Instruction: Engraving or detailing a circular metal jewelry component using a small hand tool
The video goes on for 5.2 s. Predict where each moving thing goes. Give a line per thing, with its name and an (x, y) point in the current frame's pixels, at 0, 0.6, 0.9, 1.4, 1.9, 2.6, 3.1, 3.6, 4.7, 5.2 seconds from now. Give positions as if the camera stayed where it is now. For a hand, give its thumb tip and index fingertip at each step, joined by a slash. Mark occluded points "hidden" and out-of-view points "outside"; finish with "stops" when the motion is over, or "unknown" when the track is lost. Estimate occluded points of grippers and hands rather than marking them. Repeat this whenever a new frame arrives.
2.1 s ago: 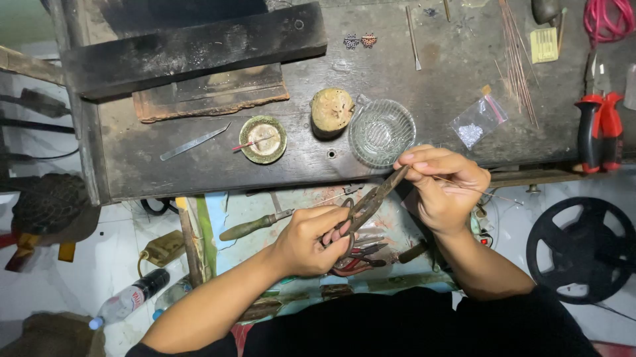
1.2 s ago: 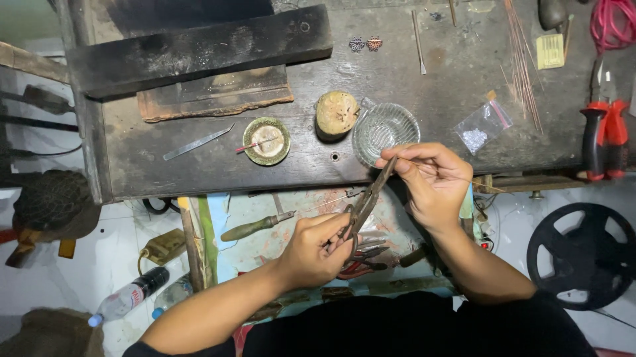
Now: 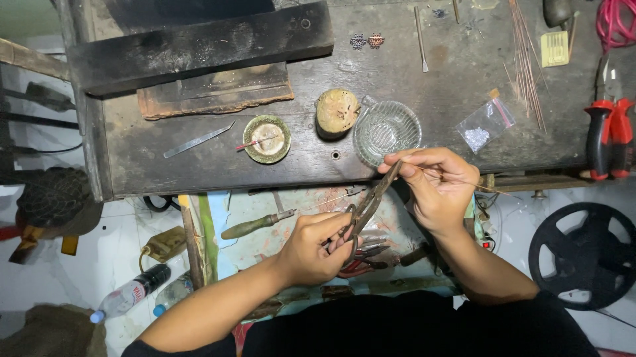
rusty metal scissors: (365, 210) (366, 211) (367, 219) (350, 206) (358, 208) (369, 215) (369, 214) (369, 215) (355, 212) (362, 208)
thin copper wire: (461, 181) (461, 183) (473, 179) (478, 159) (473, 166) (469, 198) (467, 199) (468, 199) (482, 164) (471, 182)
left hand: (354, 236)/(346, 243) (357, 236)/(352, 242) (366, 247)/(369, 246) (348, 241)/(359, 235) (357, 237)/(358, 228) (355, 242)/(347, 243) (353, 238)/(348, 244) (353, 236)/(347, 243) (353, 245)/(359, 237) (352, 237)/(355, 231)
right hand: (403, 166)/(407, 162) (402, 164)/(409, 161) (406, 159)/(418, 159) (408, 129)/(421, 135) (411, 141)/(418, 146) (415, 184)/(423, 181) (414, 183)/(423, 182) (413, 182)/(423, 181) (412, 131)/(424, 140) (419, 158)/(424, 162)

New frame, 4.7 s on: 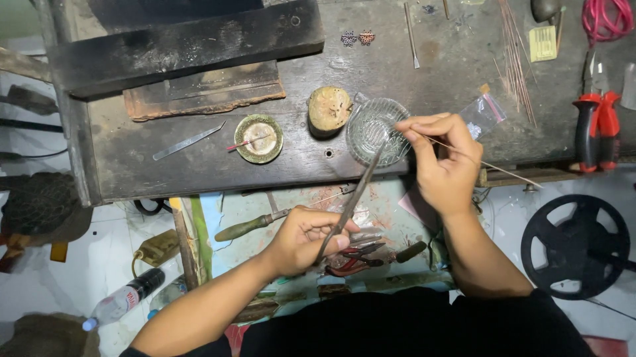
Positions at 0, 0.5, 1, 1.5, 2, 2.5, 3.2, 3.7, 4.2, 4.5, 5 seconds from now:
rusty metal scissors: (349, 209) (355, 206) (364, 214) (364, 213) (364, 212) (347, 223) (348, 208) (363, 215) stops
thin copper wire: (473, 159) (462, 177) (462, 193) (462, 193) (460, 193) (484, 163) (466, 168) (461, 198) stops
left hand: (347, 242)/(353, 234) (346, 235)/(349, 229) (346, 241)/(340, 245) (347, 238)/(340, 244) (348, 237)/(351, 236) (344, 253)/(352, 248) (349, 238)/(352, 227) (350, 242)/(342, 244) stops
right hand: (404, 127)/(415, 135) (411, 154)/(416, 158) (409, 181)/(417, 181) (408, 180)/(414, 180) (408, 176)/(417, 177) (413, 141)/(427, 148) (407, 139)/(414, 144) (408, 181)/(415, 178) (405, 181)/(414, 179) stops

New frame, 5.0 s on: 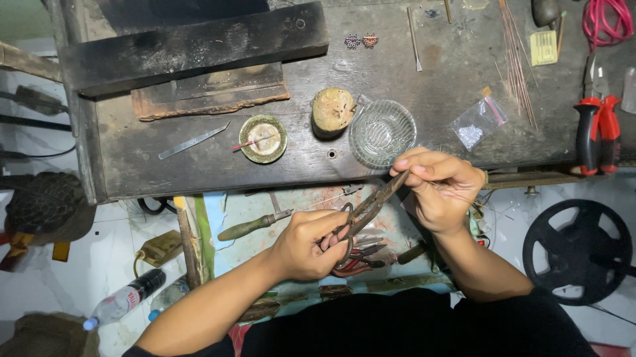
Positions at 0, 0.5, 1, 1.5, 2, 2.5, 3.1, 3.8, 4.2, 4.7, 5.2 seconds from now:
rusty metal scissors: (366, 212) (366, 212) (363, 210) (349, 214) (347, 203) (362, 212) (361, 210) (361, 209) (361, 208) (362, 209) (358, 217)
thin copper wire: (462, 196) (463, 196) (466, 189) (472, 166) (462, 166) (458, 200) (457, 197) (457, 195) (457, 195) (458, 195) (467, 189)
left hand: (348, 235)/(340, 243) (348, 236)/(340, 243) (347, 235)/(353, 231) (345, 245)/(354, 241) (348, 235)/(348, 224) (345, 240)/(341, 242) (344, 238)/(334, 241) (344, 235)/(336, 240) (344, 235)/(336, 240) (344, 236)/(337, 239) (348, 240)/(355, 241)
right hand: (404, 178)/(415, 178) (404, 178)/(414, 178) (408, 168)/(420, 171) (411, 135)/(424, 144) (404, 138)/(414, 145) (408, 180)/(416, 180) (406, 180)/(415, 180) (405, 179)/(415, 179) (404, 177)/(414, 178) (404, 177)/(415, 178) (408, 166)/(424, 170)

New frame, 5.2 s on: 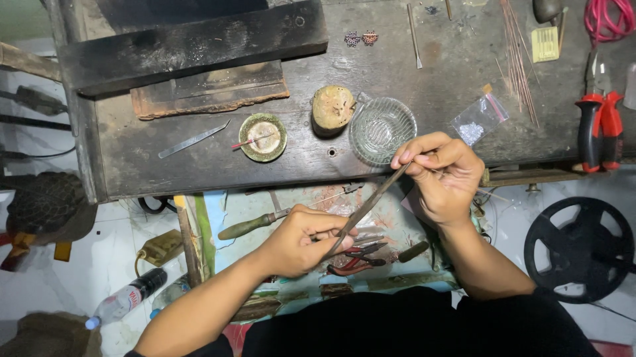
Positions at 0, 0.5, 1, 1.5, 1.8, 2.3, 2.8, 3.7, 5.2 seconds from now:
rusty metal scissors: (358, 215) (342, 205) (363, 211) (364, 210) (363, 209) (364, 209) (362, 211) (344, 197) (362, 208)
thin copper wire: (467, 186) (466, 163) (459, 195) (456, 197) (455, 196) (456, 197) (458, 196) (463, 161) (456, 197)
left hand: (348, 238)/(355, 239) (334, 238)/(347, 235) (350, 240)/(351, 235) (345, 237)/(337, 239) (344, 237)/(335, 240) (344, 237)/(335, 240) (343, 233)/(344, 234) (343, 231)/(348, 220) (343, 236)/(335, 238)
right hand: (408, 164)/(424, 167) (404, 128)/(416, 136) (408, 174)/(417, 175) (408, 181)/(419, 180) (409, 181)/(418, 181) (408, 181)/(418, 179) (409, 174)/(423, 175) (410, 127)/(419, 133) (405, 178)/(415, 180)

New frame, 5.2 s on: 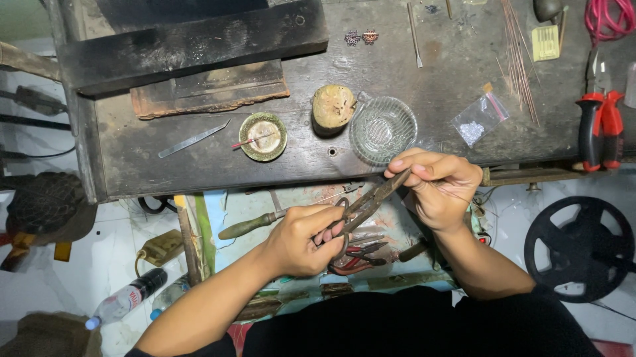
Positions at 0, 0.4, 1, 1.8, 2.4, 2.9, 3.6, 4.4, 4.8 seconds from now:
rusty metal scissors: (363, 207) (363, 208) (362, 208) (342, 200) (362, 208) (363, 209) (363, 209) (364, 210) (357, 221)
thin copper wire: (457, 195) (458, 196) (460, 193) (465, 166) (456, 192) (455, 192) (456, 193) (456, 192) (478, 176)
left hand: (344, 236)/(336, 237) (343, 234)/(337, 236) (343, 230)/(351, 228) (338, 230)/(346, 223) (347, 238)/(340, 238) (347, 234)/(339, 239) (347, 233)/(339, 238) (347, 233)/(347, 234) (338, 252)/(346, 249)
right hand: (406, 177)/(416, 179) (406, 177)/(416, 179) (408, 170)/(426, 176) (404, 126)/(419, 137) (411, 175)/(422, 175) (408, 178)/(421, 178) (408, 177)/(421, 179) (411, 173)/(423, 176) (426, 146)/(442, 154)

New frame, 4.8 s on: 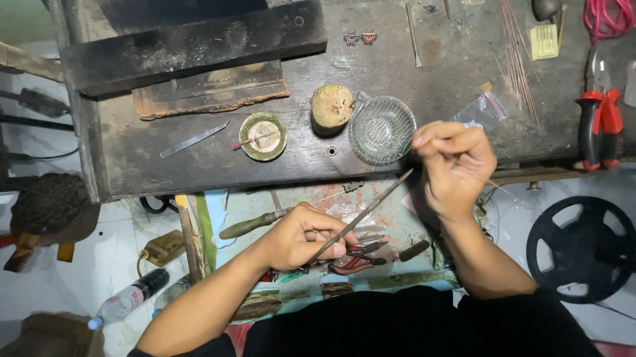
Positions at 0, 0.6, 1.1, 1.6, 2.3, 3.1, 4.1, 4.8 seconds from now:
rusty metal scissors: (356, 220) (356, 205) (363, 208) (362, 208) (362, 208) (342, 207) (365, 211) (365, 211)
thin copper wire: (475, 175) (450, 182) (452, 195) (451, 196) (451, 195) (462, 167) (452, 199) (453, 200)
left hand: (337, 251)/(345, 248) (346, 235)/(349, 227) (346, 236)/(340, 237) (345, 233)/(336, 237) (343, 231)/(337, 237) (334, 245)/(351, 237) (347, 237)/(342, 236) (346, 234)/(341, 237)
right hand: (424, 145)/(439, 152) (411, 159)/(422, 162) (410, 182)/(421, 181) (408, 180)/(419, 182) (407, 177)/(418, 179) (405, 126)/(419, 139) (410, 189)/(422, 186) (410, 188)/(421, 185)

